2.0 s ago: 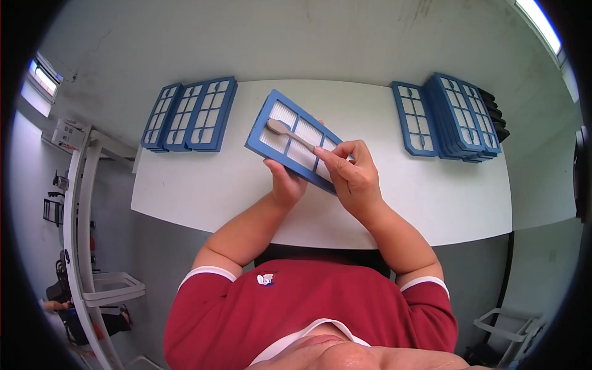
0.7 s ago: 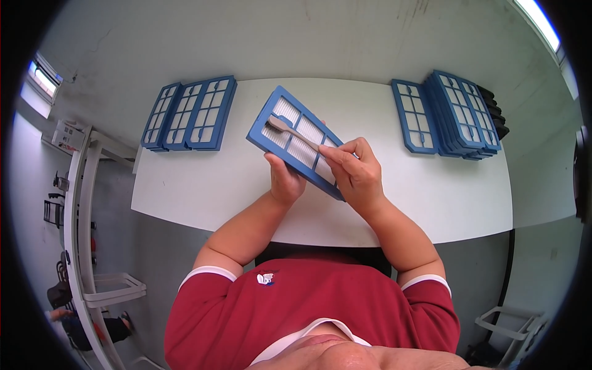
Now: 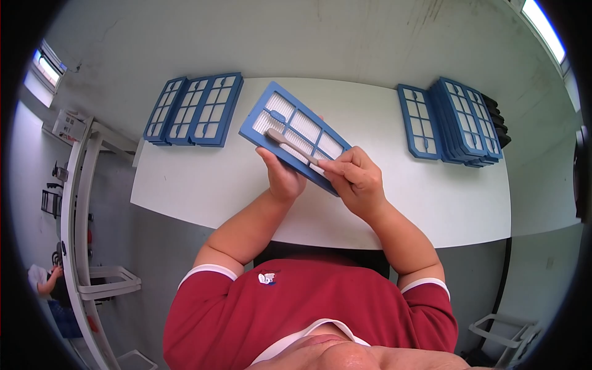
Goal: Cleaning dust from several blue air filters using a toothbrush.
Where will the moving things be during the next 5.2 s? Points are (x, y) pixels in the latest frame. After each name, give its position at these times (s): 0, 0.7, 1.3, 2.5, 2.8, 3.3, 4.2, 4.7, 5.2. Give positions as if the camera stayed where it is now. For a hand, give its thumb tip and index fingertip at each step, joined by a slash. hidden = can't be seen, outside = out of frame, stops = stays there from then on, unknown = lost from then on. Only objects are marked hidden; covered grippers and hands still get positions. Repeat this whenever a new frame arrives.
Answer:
blue air filter: (298, 137) (288, 137) (282, 133) (263, 125) (261, 124) (258, 123) (248, 121) (242, 120) (237, 119)
gray toothbrush: (303, 154) (307, 151) (314, 147) (309, 151) (300, 161) (305, 157) (309, 161) (318, 149) (320, 149)
left hand: (253, 149)/(293, 111) (234, 147)/(271, 103) (236, 151)/(267, 101) (208, 141)/(237, 96) (205, 138)/(235, 94) (204, 135)/(232, 93) unknown
right hand: (328, 169)/(323, 159) (328, 168)/(321, 160) (335, 161)/(331, 152) (326, 165)/(321, 157) (323, 175)/(316, 166) (326, 170)/(320, 163) (331, 174)/(321, 166) (336, 160)/(332, 155) (338, 159)/(335, 153)

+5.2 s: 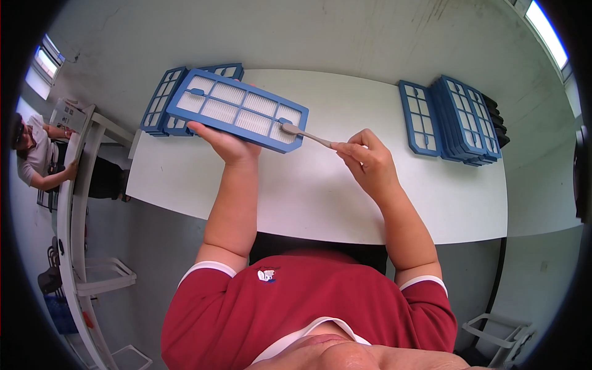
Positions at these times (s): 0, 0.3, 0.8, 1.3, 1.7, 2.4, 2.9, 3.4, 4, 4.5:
blue air filter: (238, 109) (236, 110) (237, 111) (240, 111) (239, 111) (247, 111) (256, 114) (263, 116) (270, 117) (280, 122)
gray toothbrush: (321, 142) (320, 146) (326, 139) (330, 133) (330, 131) (322, 140) (330, 133) (319, 142) (333, 131) (322, 138)
left hand: (183, 127)/(209, 84) (181, 127)/(205, 85) (177, 131)/(204, 81) (180, 130)/(209, 78) (180, 129)/(208, 80) (191, 131)/(217, 81) (200, 137)/(227, 84) (207, 136)/(235, 83) (215, 135)/(251, 84) (228, 135)/(262, 88)
right hand: (339, 152)/(336, 146) (339, 158)/(334, 150) (343, 151)/(346, 149) (346, 144)/(351, 143) (346, 143)/(350, 143) (339, 152)/(342, 148) (343, 145)/(347, 142) (335, 153)/(340, 150) (345, 144)/(349, 141) (338, 152)/(341, 148)

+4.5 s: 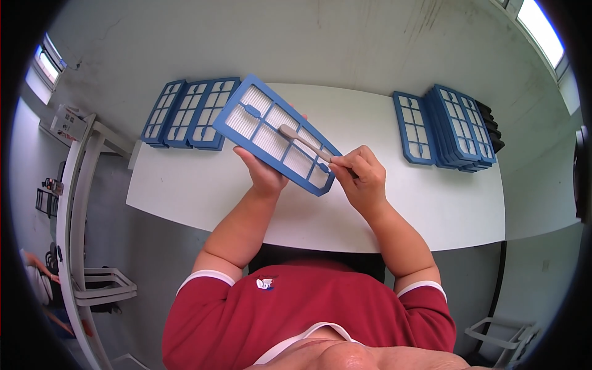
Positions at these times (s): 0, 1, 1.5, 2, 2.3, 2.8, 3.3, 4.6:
blue air filter: (277, 135) (290, 141) (302, 148) (307, 149) (310, 150) (301, 140) (315, 122) (298, 151)
gray toothbrush: (317, 151) (322, 145) (326, 143) (336, 136) (330, 142) (339, 136) (362, 126) (297, 149)
left hand: (227, 148)/(260, 102) (247, 154)/(284, 108) (265, 171)/(303, 115) (277, 174)/(310, 121) (278, 167)/(320, 129) (266, 136)/(297, 117) (253, 112)/(284, 103) (248, 145)/(298, 109)
right hand: (333, 164)/(336, 160) (337, 161)/(341, 158) (338, 161)/(342, 156) (346, 154)/(351, 149) (344, 158)/(348, 153) (347, 157)/(353, 146) (350, 156)/(351, 143) (322, 168)/(307, 153)

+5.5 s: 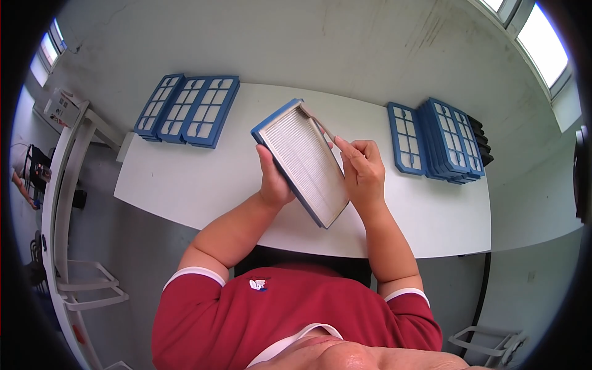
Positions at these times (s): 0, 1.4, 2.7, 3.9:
blue air filter: (303, 162) (292, 153) (282, 146) (287, 145)
gray toothbrush: (327, 132) (320, 140) (312, 145) (330, 142)
left hand: (253, 146)/(310, 123) (238, 141)/(293, 110) (223, 136)/(269, 101) (233, 136)/(284, 100)
right hand: (343, 154)/(336, 137) (335, 161)/(329, 145) (331, 167)/(322, 153) (348, 161)/(339, 148)

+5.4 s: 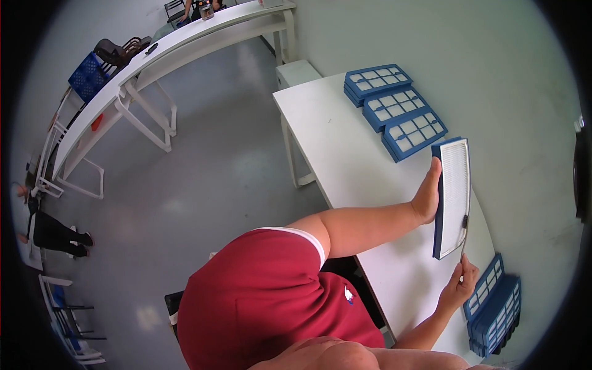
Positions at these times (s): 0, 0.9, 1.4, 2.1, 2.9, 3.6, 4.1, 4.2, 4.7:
blue air filter: (452, 196) (487, 211) (491, 217) (456, 209) (412, 225) (408, 94) (406, 109) (411, 109) (417, 112)
gray toothbrush: (463, 245) (439, 248) (452, 247) (472, 252) (482, 255) (473, 250) (477, 253) (497, 264) (484, 268)
left hand: (432, 154)/(463, 160) (410, 133)/(445, 126) (409, 131)/(444, 123) (459, 173)/(467, 174) (398, 245)/(425, 220) (398, 98)/(398, 75) (402, 114)/(394, 90) (401, 113)/(395, 90) (404, 103)/(402, 78)
right hand: (462, 266)/(466, 256) (440, 265)/(446, 262) (451, 264)/(455, 261) (467, 268)/(469, 265) (480, 268)/(480, 266) (471, 266)/(473, 263) (474, 269)/(478, 266) (484, 276)/(486, 273) (468, 282)/(474, 284)

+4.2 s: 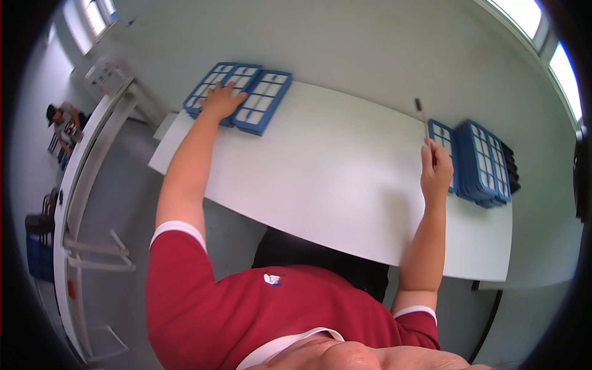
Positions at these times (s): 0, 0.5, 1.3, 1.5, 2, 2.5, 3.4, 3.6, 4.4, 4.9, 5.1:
blue air filter: (443, 154) (437, 149) (345, 138) (346, 135) (354, 141) (357, 143) (353, 135) (347, 128) (347, 128) (344, 126) (336, 119)
gray toothbrush: (426, 128) (424, 140) (386, 147) (383, 135) (345, 154) (350, 152) (347, 160) (354, 154) (356, 159) (364, 151) (367, 156)
left hand: (244, 96)/(229, 83) (239, 87)/(225, 70) (340, 137)/(348, 114) (340, 145)/(346, 108) (345, 167)/(354, 113) (347, 171)/(355, 112) (340, 163)/(345, 105) (336, 151)/(338, 100) (334, 153)/(335, 95) (330, 147)/(335, 94) (320, 139)/(322, 92)
right hand: (423, 147)/(424, 142) (420, 163)/(429, 159) (374, 168)/(370, 151) (385, 159)/(385, 136) (366, 171)/(358, 158) (366, 169)/(361, 158) (365, 175)/(360, 164) (370, 170)/(366, 161) (373, 174)/(368, 165) (380, 165)/(378, 156) (381, 168)/(381, 160)

